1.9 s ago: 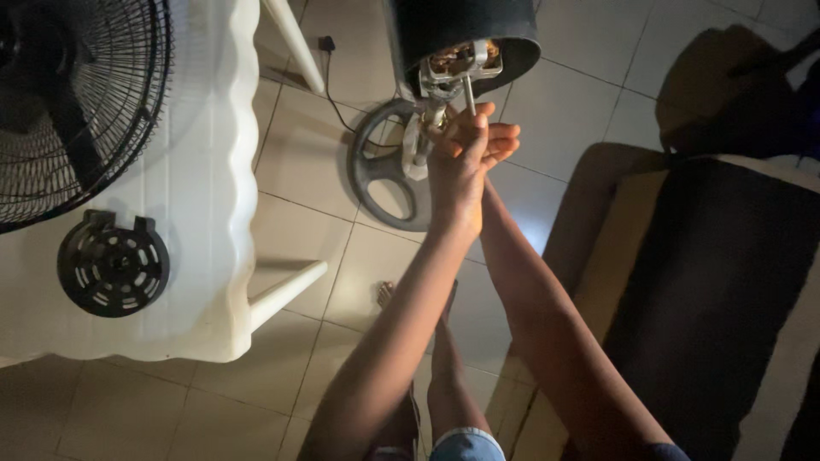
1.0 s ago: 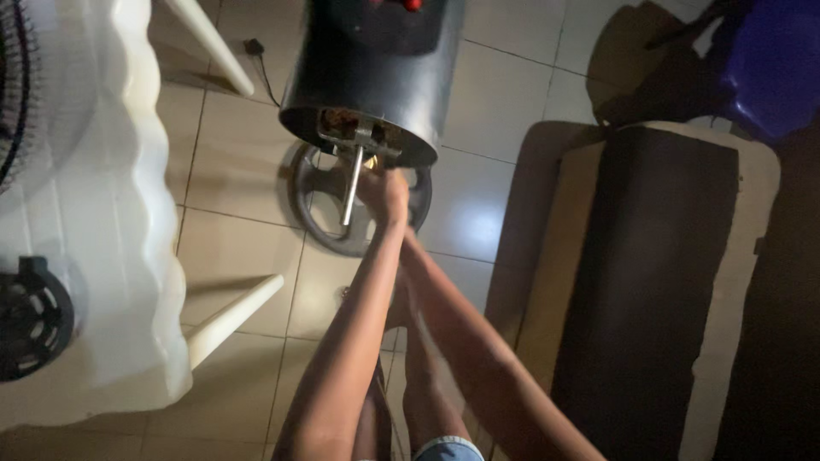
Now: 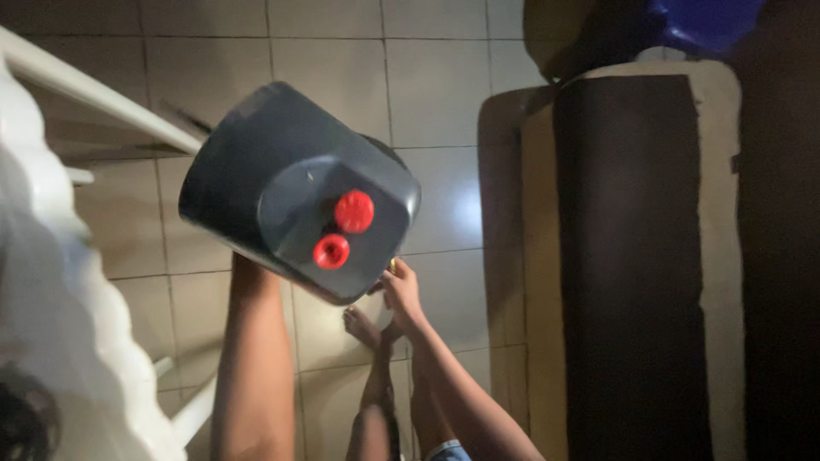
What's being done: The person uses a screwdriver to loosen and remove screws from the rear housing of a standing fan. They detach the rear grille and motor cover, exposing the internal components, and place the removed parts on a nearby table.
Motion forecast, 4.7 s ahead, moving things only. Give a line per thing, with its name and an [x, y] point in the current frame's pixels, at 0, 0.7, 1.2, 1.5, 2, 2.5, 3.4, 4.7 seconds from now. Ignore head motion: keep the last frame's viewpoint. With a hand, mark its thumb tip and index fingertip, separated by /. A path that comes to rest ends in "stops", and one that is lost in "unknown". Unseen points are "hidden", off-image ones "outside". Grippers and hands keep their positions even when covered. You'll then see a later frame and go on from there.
standing fan with black motor housing: [301, 192] [356, 165] [374, 162] [360, 197] [344, 166] [340, 177] [345, 186] [353, 186]
yellow screwdriver: [392, 266] [434, 264] [464, 203] [361, 232] [353, 241] [344, 251] [438, 164] hidden
large red knob: [354, 210] [354, 210] [354, 210] hidden hidden hidden [401, 237] [409, 233]
left hand: [270, 168]/[275, 158] [286, 150]/[295, 142] [322, 233]/[328, 222] [370, 258]/[366, 234] [350, 239]/[334, 224] [384, 264]/[312, 244] [412, 262]/[358, 212] [426, 271]/[387, 216]
right hand: [379, 270]/[377, 265] [417, 271]/[412, 272] [442, 233]/[433, 211] [364, 248]/[380, 233] [350, 266]/[365, 224] [369, 262]/[358, 227] [429, 187]/[422, 197] [414, 255]/[395, 204]

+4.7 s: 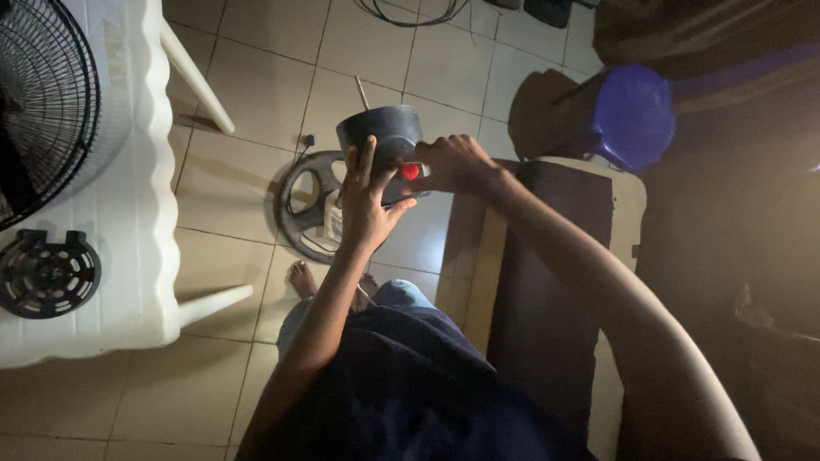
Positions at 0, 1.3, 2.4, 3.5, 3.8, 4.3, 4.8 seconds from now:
standing fan with black motor housing: [382, 147] [378, 149] [395, 143] [395, 143] [395, 143] [377, 153] [380, 169]
yellow screwdriver: hidden [402, 183] [121, 278] [333, 261] [406, 279] [425, 262] [430, 255]
large red knob: [410, 170] hidden [112, 280] [87, 278] stops
small red knob: hidden hidden [118, 302] [71, 299] stops
left hand: [413, 206]/[400, 159] [391, 201]/[382, 171] [120, 300]/[110, 296] [70, 301]/[30, 307] [181, 257]/[147, 235] [359, 185]/[353, 178] [359, 185]/[357, 181]
right hand: [409, 190]/[404, 161] [389, 202]/[380, 193] [130, 277]/[118, 274] [326, 267]/[322, 266] [407, 284]/[390, 279] [435, 270]/[419, 265] [442, 264]/[426, 259]

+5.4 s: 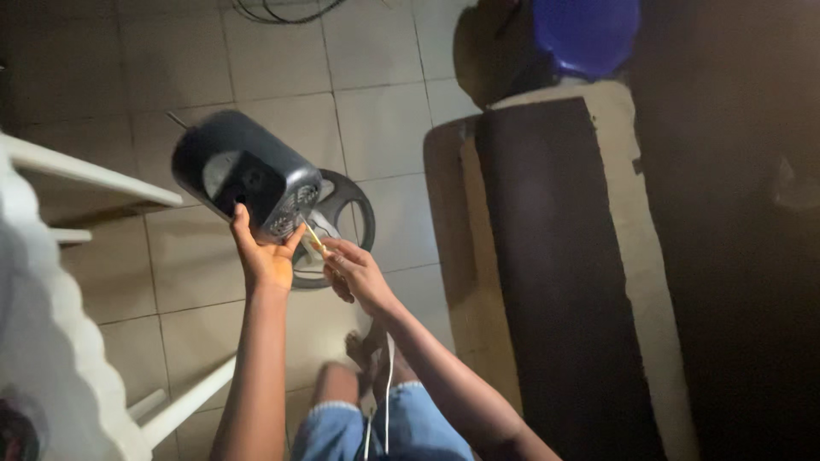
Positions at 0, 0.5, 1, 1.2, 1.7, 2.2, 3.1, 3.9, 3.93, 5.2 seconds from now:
standing fan with black motor housing: [246, 173] [249, 168] [250, 187] [241, 183] [250, 166] [250, 152] [253, 134] [246, 155] [245, 154] [269, 137]
yellow screwdriver: [316, 241] [310, 213] [293, 210] [286, 211] [296, 184] [295, 180] [299, 169] [306, 97] [304, 95] [309, 170]
left hand: [236, 207]/[255, 195] [211, 184]/[242, 162] [238, 230]/[252, 189] [209, 223]/[207, 192] [194, 184]/[241, 156] [202, 166]/[256, 147] [188, 148]/[247, 130] [181, 187]/[262, 162] [179, 185]/[260, 160] [229, 155]/[291, 150]
right hand: [333, 255]/[321, 247] [331, 227]/[317, 226] [310, 219]/[299, 219] [311, 216]/[292, 222] [306, 200]/[299, 193] [310, 195]/[304, 187] [312, 179]/[316, 165] [310, 112]/[307, 81] [310, 108]/[307, 78] [328, 182]/[326, 172]

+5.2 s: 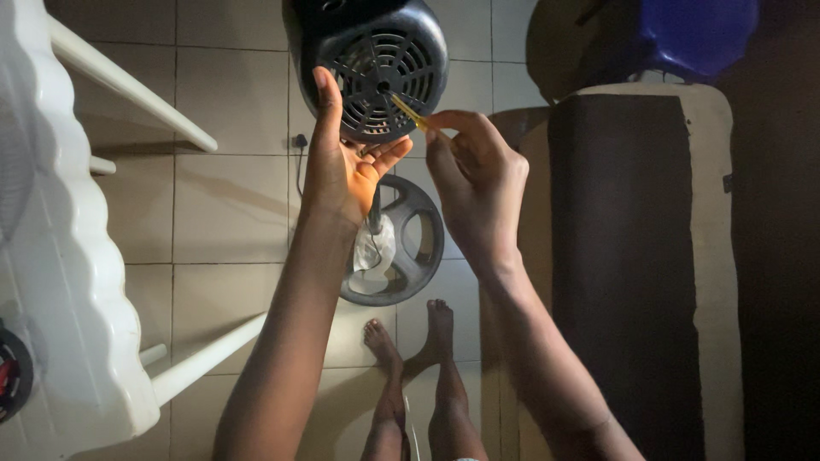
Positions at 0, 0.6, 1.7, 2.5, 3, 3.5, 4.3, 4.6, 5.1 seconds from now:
standing fan with black motor housing: [368, 64] [368, 65] [357, 58] [343, 66] [339, 69] [346, 75] [353, 78] [359, 79] [366, 84]
yellow screwdriver: [413, 115] [412, 110] [410, 110] [393, 121] [390, 123] [390, 135] [400, 130] [419, 130] [425, 140]
left hand: [315, 76]/[376, 97] [328, 88]/[372, 93] [294, 63]/[342, 77] [278, 95]/[338, 94] [283, 118]/[346, 106] [289, 124]/[339, 108] [290, 115]/[362, 107] [365, 122]/outside [354, 125]/outside
right hand: [435, 136]/[433, 122] [418, 123]/[420, 95] [416, 127]/[414, 103] [409, 134]/[404, 144] [415, 152]/[404, 124] [406, 148]/[397, 151] [421, 139]/[405, 127] [423, 137]/[413, 121] [436, 162]/[427, 129]

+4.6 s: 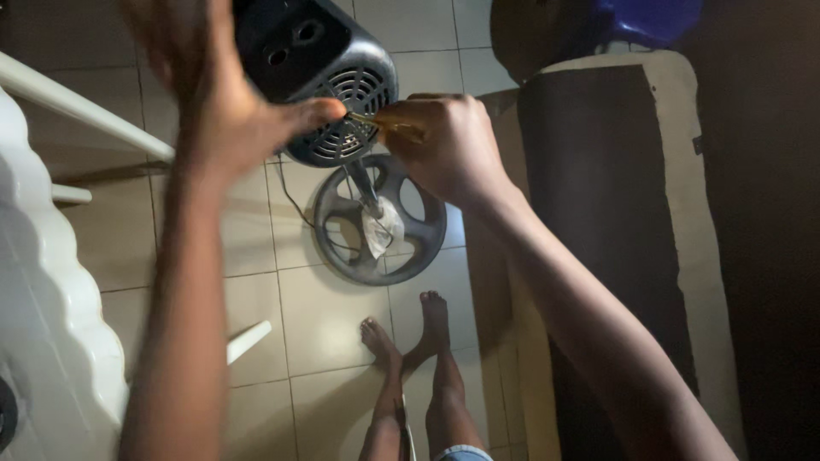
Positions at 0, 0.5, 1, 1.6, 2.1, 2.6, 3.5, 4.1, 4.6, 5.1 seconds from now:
standing fan with black motor housing: [314, 77] [323, 81] [284, 86] [251, 153] [260, 163] [260, 159] [261, 170] [289, 155] [245, 130] [232, 131]
yellow screwdriver: [382, 124] [388, 133] [370, 164] [358, 208] [349, 217] [338, 216] [346, 213] [358, 203] [346, 187] [303, 177]
left hand: [325, 121]/outside [315, 125]/outside [279, 137]/[219, 9] [275, 212]/[163, 136] [275, 219]/[173, 142] [284, 220]/[176, 147] [295, 228]/[191, 145] [320, 213]/[230, 123] [250, 190]/[166, 99] [230, 197]/[146, 114]
right hand: [387, 131]/[374, 115] [402, 156]/[389, 122] [387, 192]/[392, 171] [374, 232]/[371, 204] [356, 231]/[359, 225] [350, 235]/[356, 235] [362, 218]/[359, 211] [380, 221]/[373, 201] [370, 215]/[362, 189] [320, 197]/[317, 189]

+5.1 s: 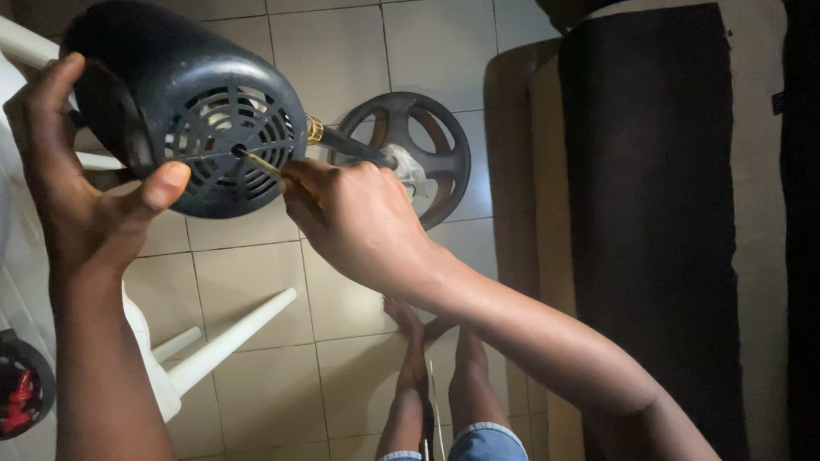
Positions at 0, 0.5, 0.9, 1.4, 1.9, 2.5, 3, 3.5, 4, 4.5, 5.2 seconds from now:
standing fan with black motor housing: [186, 109] [194, 115] [182, 114] [216, 141] [222, 146] [231, 147] [232, 157] [205, 126] [179, 130] [189, 141] [182, 145]
yellow screwdriver: [266, 166] [263, 171] [273, 173] [304, 194] [321, 190] [328, 185] [339, 202] [335, 199] [286, 210] [282, 203] [249, 192]
left hand: [191, 188]/[79, 94] [203, 198]/[89, 97] [219, 199]/[86, 99] [263, 213]/[134, 113] [279, 212]/[137, 113] [285, 213]/[159, 116] [293, 230]/[165, 126] [237, 200]/[121, 92] [172, 203]/[96, 120] [172, 215]/[98, 132] [174, 226]/[71, 129]
right hand: [287, 190]/[286, 178] [284, 193]/[293, 192] [281, 182]/[279, 177] [332, 230]/[332, 205] [329, 200]/[334, 215] [365, 205]/[368, 182] [357, 204]/[350, 218] [370, 223]/[358, 197] [293, 232]/[287, 197] [289, 222]/[282, 189] [269, 221]/[266, 191]

